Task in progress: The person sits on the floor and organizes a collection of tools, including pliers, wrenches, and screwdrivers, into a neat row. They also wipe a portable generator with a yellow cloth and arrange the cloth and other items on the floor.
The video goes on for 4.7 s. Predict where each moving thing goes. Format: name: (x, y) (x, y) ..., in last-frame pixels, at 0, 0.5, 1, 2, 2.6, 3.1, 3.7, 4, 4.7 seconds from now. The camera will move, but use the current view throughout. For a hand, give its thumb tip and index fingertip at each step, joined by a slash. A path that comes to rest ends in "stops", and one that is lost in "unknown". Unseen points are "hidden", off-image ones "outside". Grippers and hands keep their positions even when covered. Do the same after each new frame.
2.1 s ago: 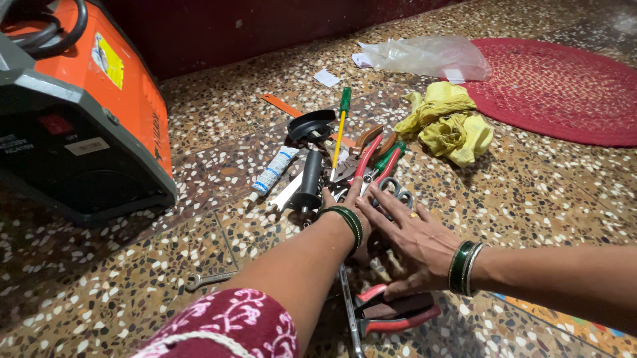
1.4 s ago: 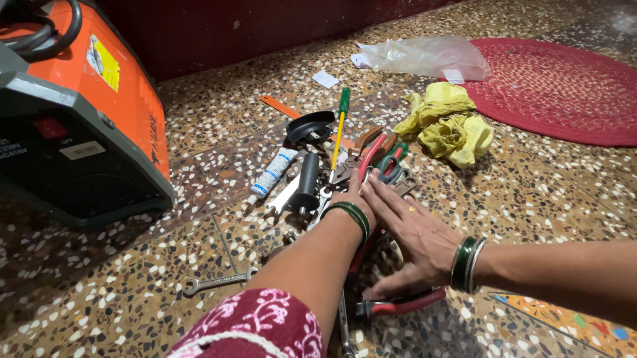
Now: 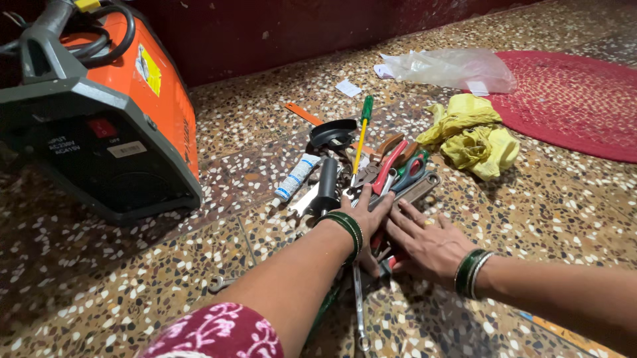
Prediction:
long steel ring spanner: (358, 293) (371, 269) (357, 251) (399, 232) (382, 216) (368, 202) (379, 202) (385, 202) (385, 202)
green-handled screwdriver: (324, 308) (324, 308) (324, 308) (324, 308) (324, 308) (340, 265) (357, 217) (350, 196) (333, 149)
red-handled pliers: (390, 263) (398, 234) (406, 205) (408, 184) (404, 173) stops
black cylindrical grinder handle: (326, 186) (326, 186) (312, 167) (309, 174) stops
large adjustable wrench: (403, 202) (401, 178) (390, 182) (394, 172) (389, 178) (409, 148) stops
left hand: (374, 281)/(392, 193) (380, 263)/(378, 183) (356, 266)/(340, 180) (358, 225)/(366, 180) (351, 255)/(342, 196) (356, 275)/(346, 216) (366, 167)/(341, 133) (339, 116)/(329, 100) (250, 165)/(261, 134)
right hand: (391, 268)/(389, 220) (400, 249)/(374, 186) (387, 317)/(349, 216) (420, 229)/(369, 202) (356, 275)/(332, 215) (362, 280)/(341, 223) (351, 192)/(357, 147) (347, 118)/(335, 118) (301, 118)/(298, 113)

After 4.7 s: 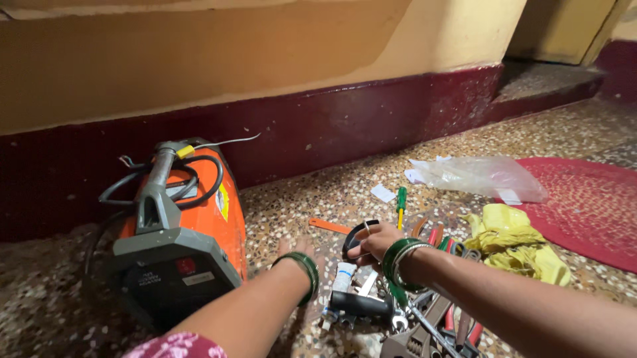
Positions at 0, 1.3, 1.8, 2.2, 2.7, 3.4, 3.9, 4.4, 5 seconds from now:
crumpled yellow cloth: (503, 243) (503, 243) (503, 243) (503, 243) (502, 246) (477, 202) (407, 151) (380, 150) (317, 185)
green-handled screwdriver: (390, 278) (347, 261) (386, 262) (383, 262) stops
pale yellow cloth: (538, 264) (538, 264) (538, 264) (538, 264) (538, 264) (536, 237) (510, 216) stops
left hand: (310, 289)/(319, 255) (356, 245)/(344, 232) (388, 247)/(379, 243) (407, 252)/(397, 242) (415, 231)/(407, 225) (417, 221)/(392, 206) (384, 149)/(373, 140) (376, 152)/(362, 146) (296, 148)/(303, 178)
right hand: (359, 248)/(355, 239) (335, 216)/(326, 218) (394, 221)/(389, 219) (466, 219)/(462, 211) (493, 233)/(497, 231) (460, 161)/(465, 168) (430, 125)/(421, 142) (386, 113)/(361, 144) (306, 172)/(301, 166)

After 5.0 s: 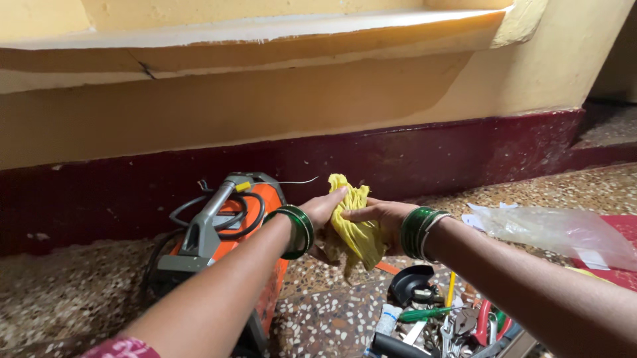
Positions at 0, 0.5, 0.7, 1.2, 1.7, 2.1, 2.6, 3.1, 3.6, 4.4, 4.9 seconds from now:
crumpled yellow cloth: (356, 227) (324, 272) (312, 276) (348, 291) (375, 297) (333, 311) outside outside outside outside outside
orange portable generator: (227, 244) (222, 249) (225, 250) (221, 252) (217, 260) (217, 260) (217, 260) (217, 260) (217, 260) (223, 252) (213, 257)
left hand: (342, 190)/(347, 218) (274, 302)/(274, 287) (259, 312)/(264, 297) (235, 330)/(257, 299) (365, 301)/(364, 274) (337, 302)/(324, 269) (282, 344)/(274, 334) outside outside outside outside/(235, 341)
right hand: (348, 214)/(346, 206) (333, 262)/(326, 252) (321, 267)/(313, 255) (354, 291)/(336, 273) (369, 287)/(357, 277) (340, 303)/(336, 273) (299, 356)/(295, 339) outside outside (208, 325)/(249, 282) (265, 348)/(264, 301)

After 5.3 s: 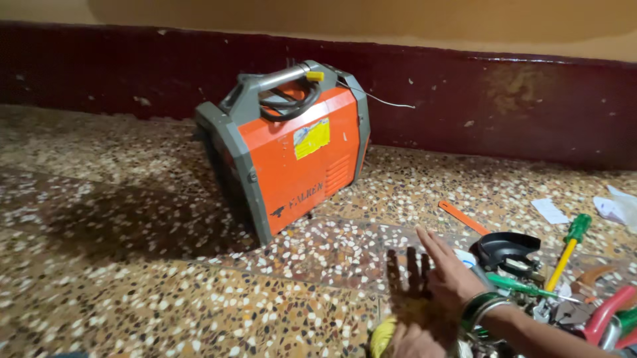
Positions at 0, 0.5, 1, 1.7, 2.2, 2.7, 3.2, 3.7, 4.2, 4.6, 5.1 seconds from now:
crumpled yellow cloth: (384, 338) (375, 318) (279, 313) (416, 341) (515, 317) (484, 170) (442, 229) stops
left hand: (387, 298)/(386, 276) outside/(392, 345) outside/(284, 321) outside/(453, 355) (553, 342)/(529, 335) (465, 148)/(457, 145) (393, 234)/(381, 218) (480, 247)/(497, 182) (466, 290)/(469, 240) (504, 308)/(497, 248) (519, 330)/(512, 300)
right hand: (434, 279)/(419, 225) (466, 346)/(415, 287) outside/(458, 338) outside/(425, 329) outside/(505, 301) (524, 161)/(507, 151) (510, 271)/(492, 244) (493, 277)/(488, 202) outside/(548, 285) (537, 313)/(529, 257) (530, 331)/(525, 319)

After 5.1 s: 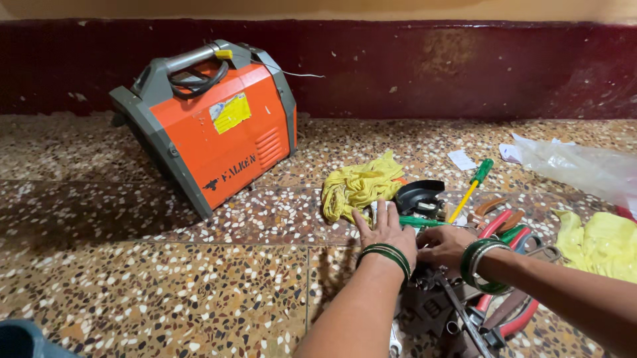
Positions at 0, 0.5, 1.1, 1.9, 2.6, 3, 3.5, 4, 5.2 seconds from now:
grey-handled scissors: (526, 246) hidden hidden (367, 197) (234, 271) (216, 278) stops
left hand: (404, 253)/(404, 233) (413, 277)/(425, 252) (439, 268)/(432, 227) (370, 186)/(367, 202) (226, 244)/(215, 235) (208, 254)/(203, 245) (218, 253)/(204, 225) (302, 239)/(292, 209) (418, 239)/(417, 218)
right hand: (417, 255)/(419, 249) (460, 270)/(436, 248) (456, 236)/(451, 234) (378, 181)/(370, 193) (207, 268)/(214, 250) (177, 278)/(186, 254) (234, 258)/(244, 225) (330, 234)/(333, 210) (429, 256)/(430, 241)

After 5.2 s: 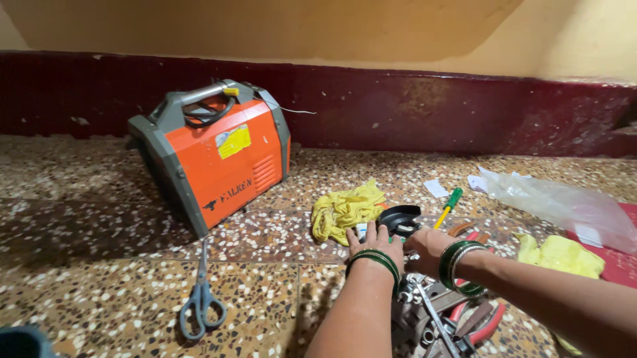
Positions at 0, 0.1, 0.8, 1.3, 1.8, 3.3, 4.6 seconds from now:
long steel ring spanner: (435, 318) (435, 318) (449, 326) (446, 335) (433, 322) (256, 281) (223, 279)
left hand: (394, 253)/(393, 235) (399, 253)/(400, 234) (424, 281)/(430, 282) (423, 286)/(425, 290) (407, 271)/(425, 269) (256, 260)/(251, 261) (245, 260)/(240, 262)
right hand: (404, 269)/(405, 255) (409, 266)/(408, 251) (443, 312)/(441, 296) (439, 318)/(437, 306) (429, 309)/(434, 311) (261, 317)/(265, 289) (239, 298)/(238, 278)

